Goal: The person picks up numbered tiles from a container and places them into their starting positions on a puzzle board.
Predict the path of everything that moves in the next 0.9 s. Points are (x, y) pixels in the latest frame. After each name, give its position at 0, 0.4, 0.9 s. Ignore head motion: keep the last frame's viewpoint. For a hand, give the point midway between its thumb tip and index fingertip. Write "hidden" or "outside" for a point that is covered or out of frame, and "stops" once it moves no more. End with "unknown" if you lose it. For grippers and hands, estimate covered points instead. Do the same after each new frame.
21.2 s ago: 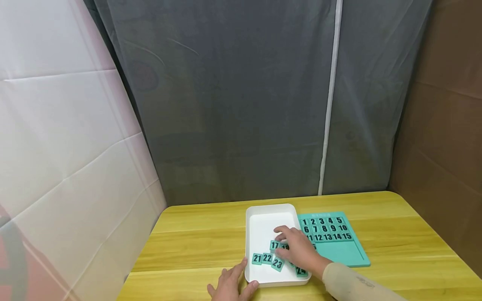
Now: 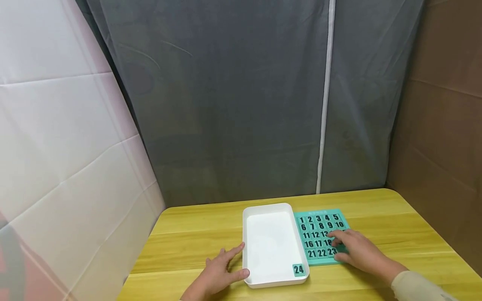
right hand: (318, 246) (315, 244) (283, 253)

